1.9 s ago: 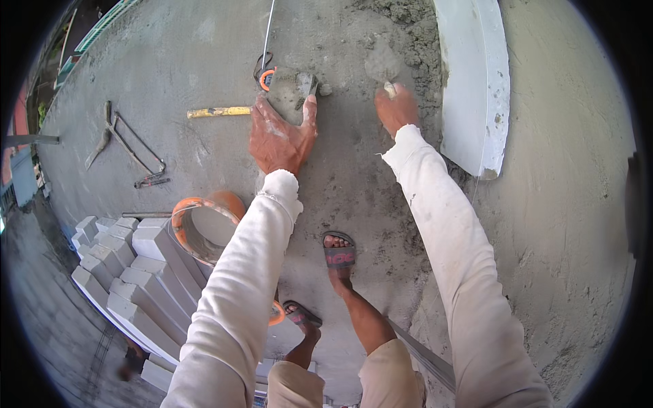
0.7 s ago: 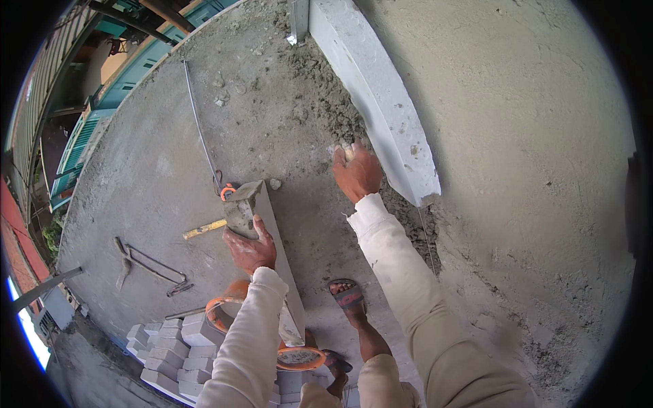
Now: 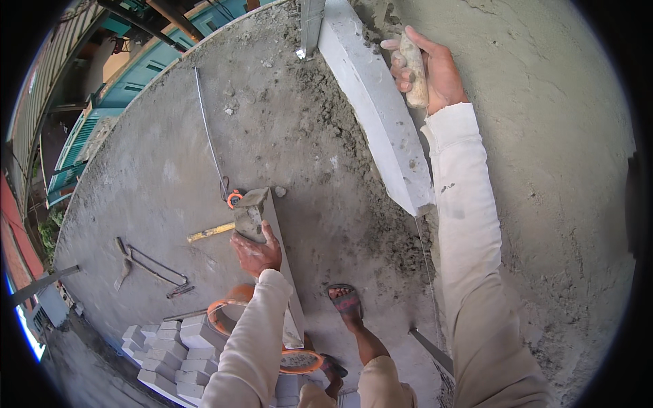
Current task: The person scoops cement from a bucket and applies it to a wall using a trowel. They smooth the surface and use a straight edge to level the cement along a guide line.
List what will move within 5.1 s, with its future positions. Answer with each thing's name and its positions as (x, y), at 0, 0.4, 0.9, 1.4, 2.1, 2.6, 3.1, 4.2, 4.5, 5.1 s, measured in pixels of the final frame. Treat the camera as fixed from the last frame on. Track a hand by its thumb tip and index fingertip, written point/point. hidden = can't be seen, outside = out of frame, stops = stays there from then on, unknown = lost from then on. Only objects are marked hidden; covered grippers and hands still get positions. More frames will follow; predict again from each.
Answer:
steel trowel with pale wooden handle: (400, 36) (310, 150) (307, 131) (325, 153) (372, 153) (413, 72) (349, 125) (340, 133) (348, 137) (359, 184)
right hand: (411, 30)/(387, 45) (313, 164)/(317, 173) (301, 131)/(302, 141) (325, 158)/(323, 165) (376, 179)/(384, 190) (408, 102)/(419, 95) (353, 150)/(363, 140) (346, 133)/(341, 139) (347, 141)/(344, 148) (355, 193)/(361, 194)

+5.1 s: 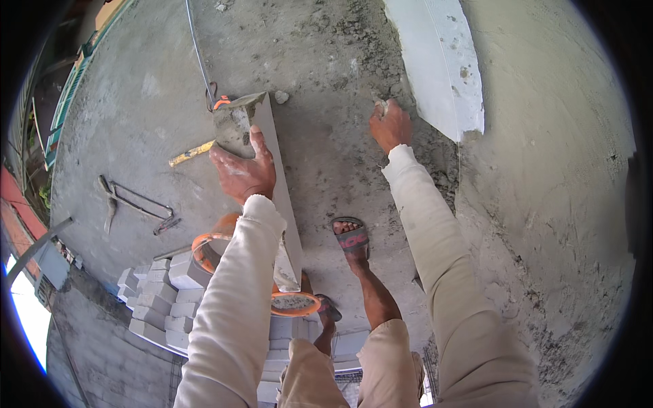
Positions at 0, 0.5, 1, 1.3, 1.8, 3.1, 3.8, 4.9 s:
steel trowel with pale wooden handle: (383, 96) (409, 96) outside (394, 26) (357, 69) outside (409, 106) (378, 70)
left hand: (256, 128)/(222, 146) (256, 128)/(221, 145) (263, 128)/(229, 144) (260, 129)/(225, 146) (258, 131)/(223, 148) (272, 126)/(233, 142) (267, 126)/(228, 142) (246, 126)/(213, 148)
right hand: (377, 106)/(384, 109) (406, 121)/(415, 129) (481, 19)/(495, 20) (384, 55)/(395, 53) (358, 71)/(357, 80) (376, 15)/(389, 0) (405, 155)/(420, 143) (369, 88)/(380, 92)

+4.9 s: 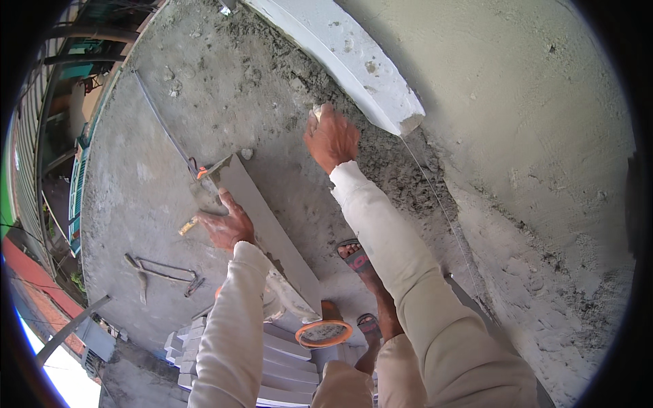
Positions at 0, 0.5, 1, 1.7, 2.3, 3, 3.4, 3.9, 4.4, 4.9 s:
steel trowel with pale wooden handle: (314, 100) outside (253, 50) (326, 112) (327, 162) (393, 174) (350, 141) (392, 165) (375, 200) (381, 230)
left hand: (223, 188)/(206, 212) (232, 185)/(210, 206) (236, 187)/(217, 208) (231, 187)/(210, 208) (233, 182)/(216, 206) (274, 250)/(236, 258) (278, 256)/(248, 267) (276, 256)/(246, 268) (271, 254)/(245, 260) (409, 238)/(401, 224)
right hand: (312, 120)/(324, 119) outside (249, 50)/(253, 58) (334, 135)/(347, 142) (334, 180)/(335, 182) (395, 194)/(399, 192) (343, 148)/(344, 145) (392, 174)/(391, 179) (379, 214)/(379, 215) (386, 243)/(385, 240)

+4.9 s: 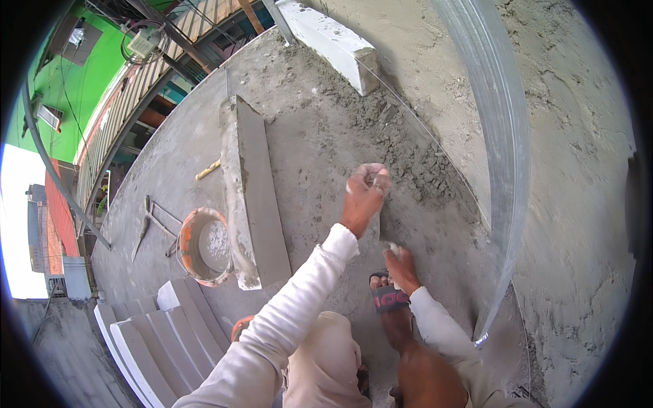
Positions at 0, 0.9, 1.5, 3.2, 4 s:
steel trowel with pale wooden handle: (383, 235) (392, 257) (402, 221) (362, 244) (385, 240)
orange bucket of mortar: (243, 328) (243, 328) (243, 328) (278, 347) (303, 336)
left hand: (385, 169)/(382, 169) (225, 227)/(235, 243) (263, 240)/(232, 230) (242, 363)/(242, 368) (277, 354)/(282, 374)
right hand: (387, 251)/(389, 255) (403, 275)/(411, 279) (409, 237)/(417, 238) (372, 259)/(378, 260) (395, 262)/(402, 258)

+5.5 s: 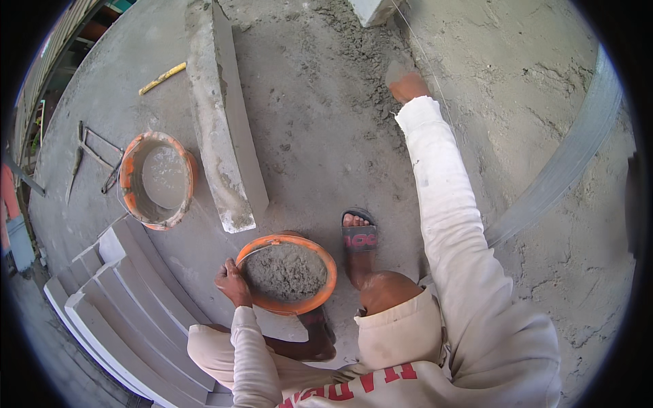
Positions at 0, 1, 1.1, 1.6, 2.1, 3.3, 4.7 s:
steel trowel with pale wooden handle: (398, 73) (334, 268) (343, 255) (316, 282) (417, 164) (313, 276) (321, 258)
orange bucket of mortar: (285, 273) (297, 274) (296, 276) (295, 269) (291, 265) (299, 262) (298, 270)
left hand: (228, 261)/(235, 274) (252, 248)/(259, 272) (255, 248)/(262, 272) (249, 247)/(256, 264) (233, 249)/(244, 247) (243, 246)/(251, 248) (248, 253)/(258, 266)
right hand: (392, 85)/(403, 86) (366, 292)/(376, 280) (363, 288)/(374, 279) (337, 298)/(345, 293) (409, 194)/(417, 190) (335, 293)/(340, 289) (342, 278)/(343, 270)

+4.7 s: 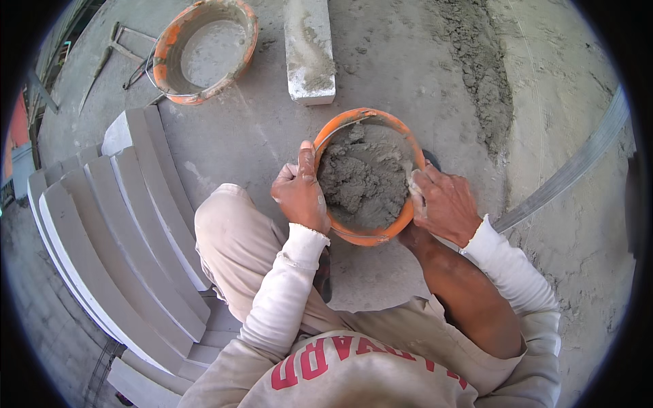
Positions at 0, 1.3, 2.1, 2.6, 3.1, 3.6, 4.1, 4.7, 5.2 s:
steel trowel with pale wooden handle: (393, 173) (451, 162) (373, 207) (426, 135) (508, 83) (410, 191) (389, 186) (491, 24) (397, 159)
orange bucket of mortar: (366, 177) (367, 175) (368, 179) (343, 187) (341, 189) (381, 179) (362, 181) (345, 192) (362, 180)
left hand: (304, 145)/(311, 166) (297, 145)/(308, 158) (314, 150)/(314, 179) (275, 153)/(285, 169) (273, 157)/(287, 166) (335, 144)/(325, 180) (295, 155)/(292, 187) (277, 166)/(275, 193) (298, 157)/(297, 191)
right hand: (414, 203)/(417, 193) (460, 196)/(467, 185) (393, 226)/(400, 222) (441, 166)/(438, 164) (495, 96)/(501, 99) (432, 221)/(433, 207) (416, 210)/(421, 212) (481, 39)/(487, 43) (445, 181)/(444, 169)

